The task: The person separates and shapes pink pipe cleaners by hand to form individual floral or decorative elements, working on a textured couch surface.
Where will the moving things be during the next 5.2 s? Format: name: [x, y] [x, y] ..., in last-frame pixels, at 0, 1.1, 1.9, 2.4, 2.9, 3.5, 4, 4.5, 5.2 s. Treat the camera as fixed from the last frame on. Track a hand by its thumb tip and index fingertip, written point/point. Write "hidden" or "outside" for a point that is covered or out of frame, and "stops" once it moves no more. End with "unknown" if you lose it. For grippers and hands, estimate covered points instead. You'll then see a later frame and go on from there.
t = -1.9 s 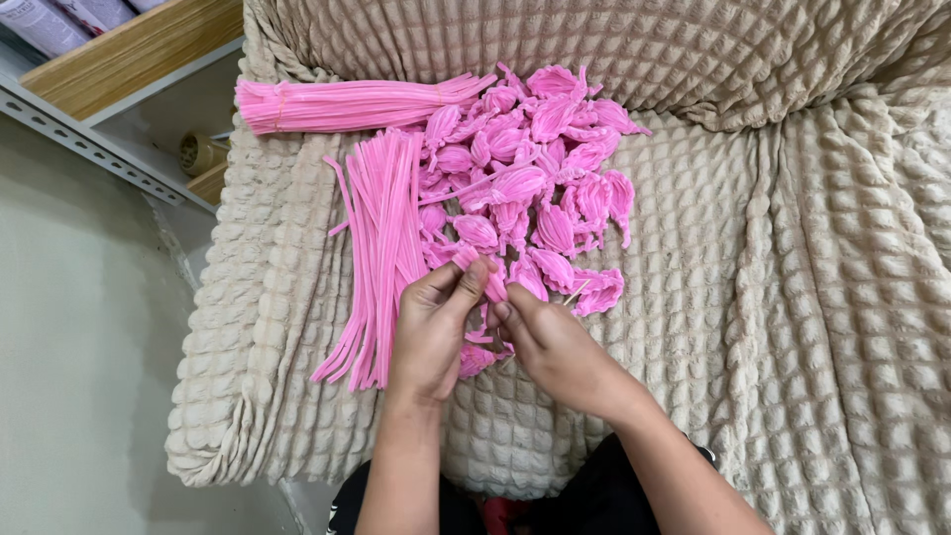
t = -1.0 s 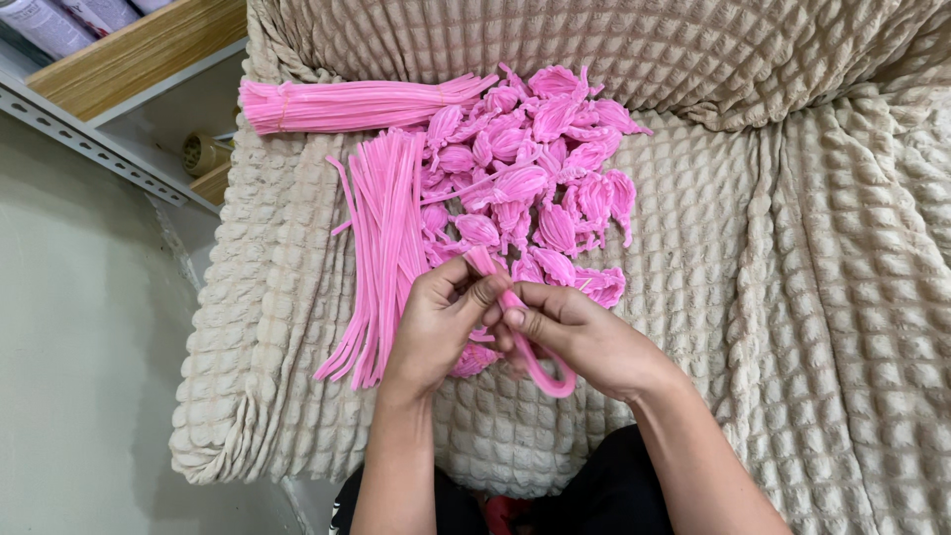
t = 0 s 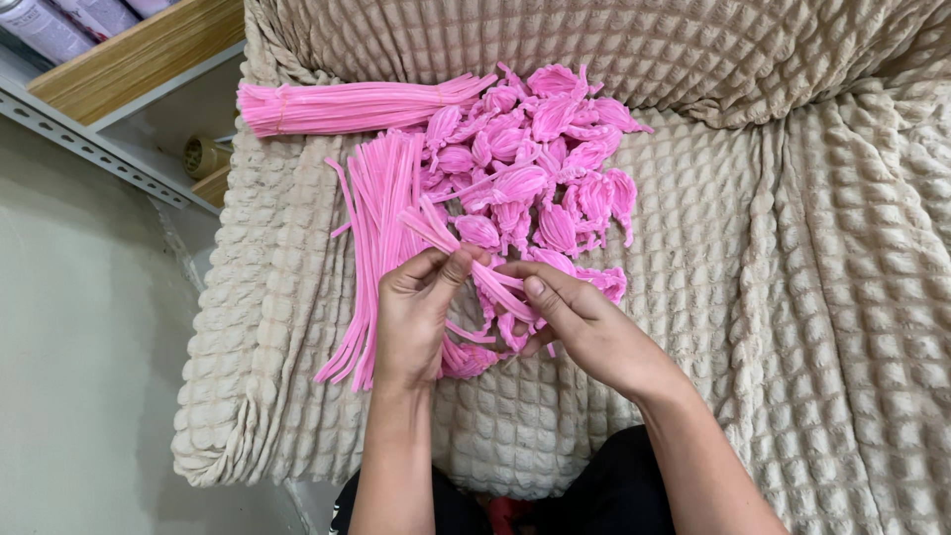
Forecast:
folded bunch of pink pipe cleaners: [470, 263] [456, 262] [442, 257] [441, 258] [441, 254] [439, 255] [442, 258] [453, 261] [492, 285]
left hand: [469, 249]/[480, 246] [454, 249]/[461, 245] [426, 244]/[443, 238] [422, 241]/[441, 241] [429, 239]/[445, 235] [424, 241]/[438, 236] [431, 242]/[443, 237] [451, 270]/[456, 236] [499, 287]/[504, 283]
right hand: [529, 274]/[496, 266] [498, 305]/[478, 308] [498, 307]/[488, 308] [497, 320]/[479, 316] [497, 309]/[485, 303] [505, 305]/[487, 305] [493, 320]/[483, 307] [508, 304]/[493, 327] [500, 304]/[486, 300]

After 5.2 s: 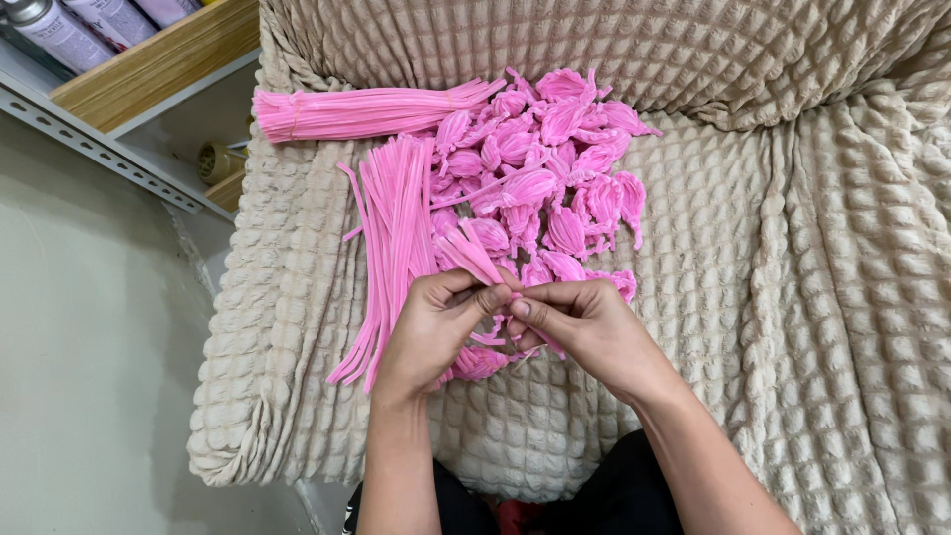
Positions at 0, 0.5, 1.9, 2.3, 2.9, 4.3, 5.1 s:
folded bunch of pink pipe cleaners: [502, 287] [496, 296] [510, 300] [512, 298] [506, 294] [520, 292] [376, 251]
left hand: [510, 288]/[515, 284] [486, 282]/[497, 277] [517, 310]/[525, 299] [527, 311]/[534, 298] [532, 305]/[534, 287] [538, 303]/[520, 242] [370, 264]/[396, 272]
right hand: [511, 305]/[496, 302] [538, 285]/[510, 283] [517, 311]/[525, 328] [520, 309]/[525, 328] [524, 312]/[512, 322] [548, 285]/[538, 288] [471, 338]/[469, 327]

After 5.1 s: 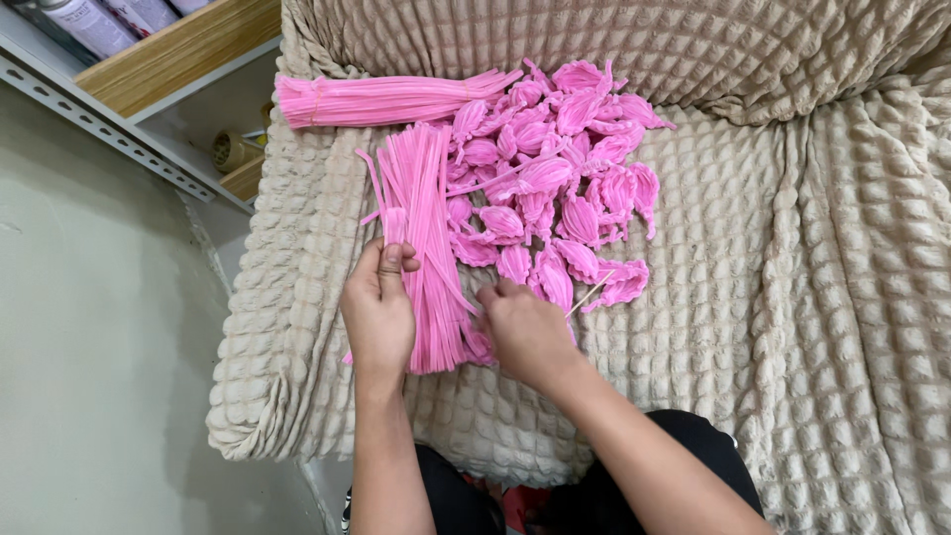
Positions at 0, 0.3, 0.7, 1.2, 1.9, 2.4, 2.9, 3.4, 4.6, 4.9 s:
folded bunch of pink pipe cleaners: [395, 232] [450, 248] [428, 250] [374, 210] [478, 225] [512, 234] [514, 235] [519, 228] [511, 245] [502, 242]
single pink pipe cleaner: hidden [473, 270] [532, 273] [570, 232] [549, 349] [557, 353] [557, 351] [564, 341] [583, 376] [574, 377]
left hand: [389, 244]/[415, 253] [446, 263]/[466, 285] [417, 239]/[424, 237] [377, 216]/[378, 206] [482, 231]/[503, 230] [489, 240]/[518, 252] [510, 240]/[540, 259] [528, 241]/[538, 234] [529, 261]/[537, 256] [504, 244]/[514, 265]
right hand: [484, 322]/[482, 311] [515, 301]/[506, 308] [606, 307]/[595, 302] [747, 237]/[713, 251] [552, 254]/[553, 213] [563, 243]/[560, 233] [550, 249]/[547, 235] [554, 244]/[548, 243] [534, 280]/[524, 281] [526, 295]/[526, 300]

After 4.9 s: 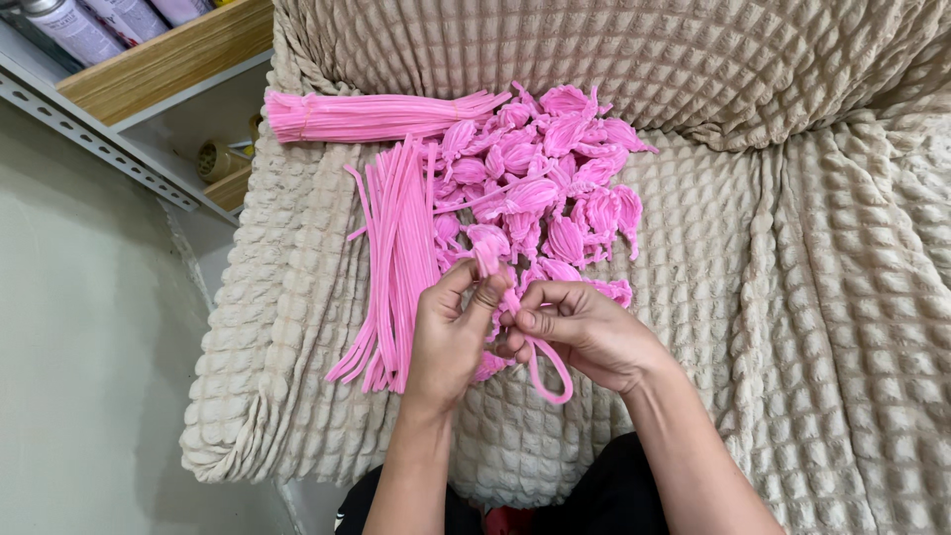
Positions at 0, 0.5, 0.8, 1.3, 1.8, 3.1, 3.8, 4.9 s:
folded bunch of pink pipe cleaners: [489, 265] [418, 240] [391, 232] [412, 235] [462, 249] [493, 260] [475, 260] [527, 291]
single pink pipe cleaner: [559, 400] [483, 319] [461, 303] [471, 302] [507, 279] [553, 266] [523, 256] [546, 268]
left hand: [491, 266]/[500, 287] [432, 248]/[448, 260] [408, 242]/[423, 250] [428, 241]/[439, 247] [479, 255]/[484, 261] [482, 265]/[503, 260] [466, 260]/[488, 274] [530, 297]/[543, 306]
right hand: [512, 316]/[512, 321] [504, 352]/[504, 355] [506, 369]/[495, 364] [505, 362]/[505, 368] [529, 296]/[519, 296] [564, 261]/[564, 278] [547, 294]/[541, 275] [557, 271]/[550, 268]

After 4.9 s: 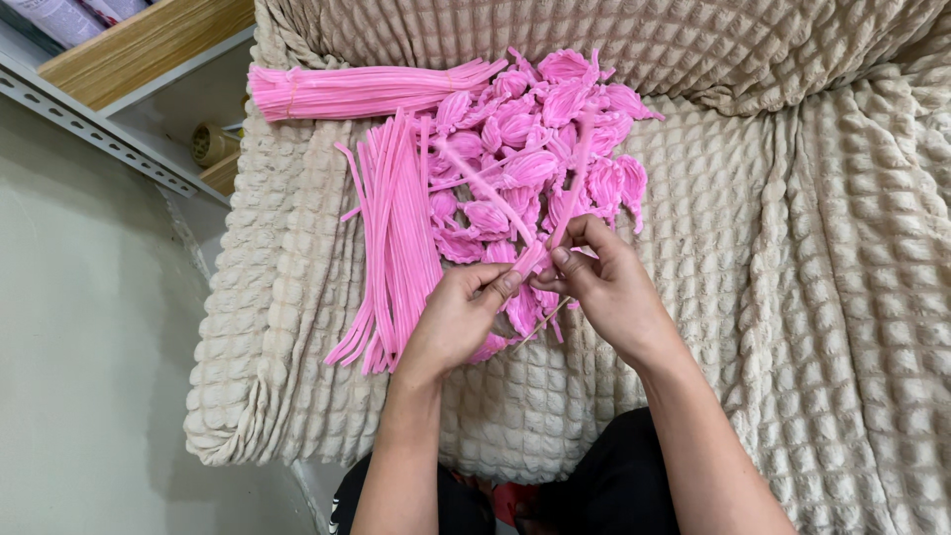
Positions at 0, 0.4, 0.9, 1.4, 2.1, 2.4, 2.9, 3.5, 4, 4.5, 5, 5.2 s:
folded bunch of pink pipe cleaners: [525, 269] [528, 267] [529, 290] [560, 288] [553, 274] [527, 291] [498, 290] [521, 302] [519, 292] [531, 275] [527, 299] [527, 290]
single pink pipe cleaner: [544, 245] [543, 248] [551, 258] [611, 235] [568, 212] [484, 257] [454, 252] [468, 250] [499, 252] [507, 243] [541, 243] [535, 220]
left hand: [527, 276]/[541, 284] [531, 275]/[545, 281] [513, 307]/[525, 310] [552, 295]/[550, 331] [518, 278]/[506, 294] [532, 275]/[539, 252] [492, 250]/[507, 268] [530, 303]/[530, 286] [536, 272]/[526, 268] [513, 265]/[506, 238] [530, 281]/[524, 268] [524, 266]/[511, 270]
right hand: [555, 247]/[548, 245] [548, 258]/[549, 250] [536, 264]/[534, 245] [605, 209]/[587, 230] [525, 244]/[522, 271] [514, 294]/[523, 316] [512, 288]/[510, 326] [525, 287]/[528, 327] [523, 270]/[524, 303] [537, 261]/[520, 296] [531, 279]/[532, 319] [526, 276]/[524, 301]

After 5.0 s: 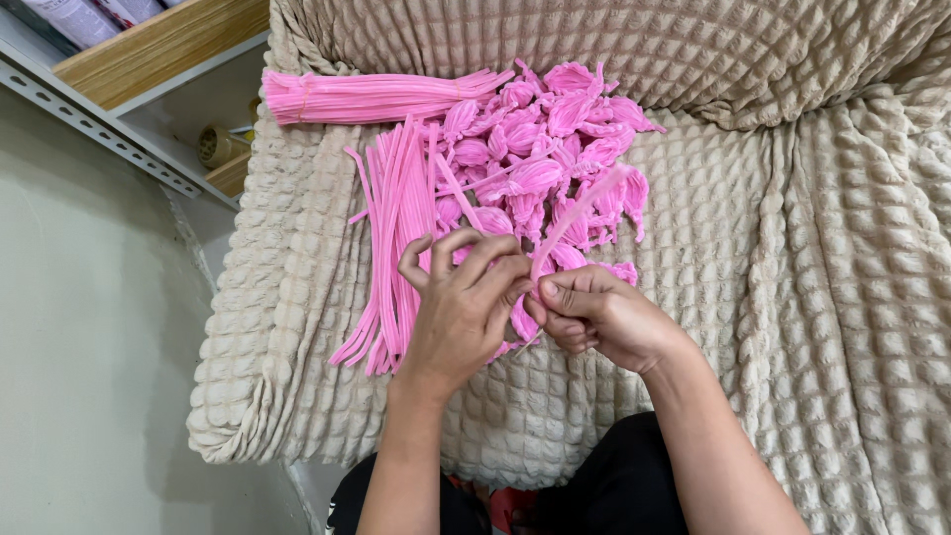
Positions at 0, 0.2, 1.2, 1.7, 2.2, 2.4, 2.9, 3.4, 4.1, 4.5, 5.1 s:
folded bunch of pink pipe cleaners: [532, 302] [532, 294] [517, 313] [522, 291] [482, 295] [488, 319] [531, 347] [546, 310] [552, 285] [545, 290] [551, 285]
single pink pipe cleaner: [547, 247] [540, 225] [465, 298] [525, 227] [481, 237] [517, 250] [577, 277] [585, 226] [646, 246] [631, 254] [654, 248]
thin wooden stick: [549, 328] [549, 328] [549, 328] [549, 328] [549, 328] [549, 326] [510, 344] [524, 292] [554, 270] [540, 291] [553, 266]
left hand: [536, 284]/[530, 272] [529, 270]/[516, 273] [507, 301]/[515, 294] [517, 267]/[521, 270] [462, 300]/[462, 290] [462, 306]/[473, 297] [510, 323]/[512, 319] [519, 305]/[521, 296] [537, 292]/[537, 285] [531, 269]/[531, 264] [537, 275]/[545, 270]
right hand: [537, 282]/[537, 322] [531, 280]/[528, 304] [517, 290]/[526, 335] [540, 285]/[527, 292] [566, 340]/[546, 320] [563, 322]/[560, 314] [543, 351]/[522, 336] [537, 299]/[534, 286] [550, 273]/[550, 266] [554, 288]/[552, 288] [563, 278]/[558, 283]

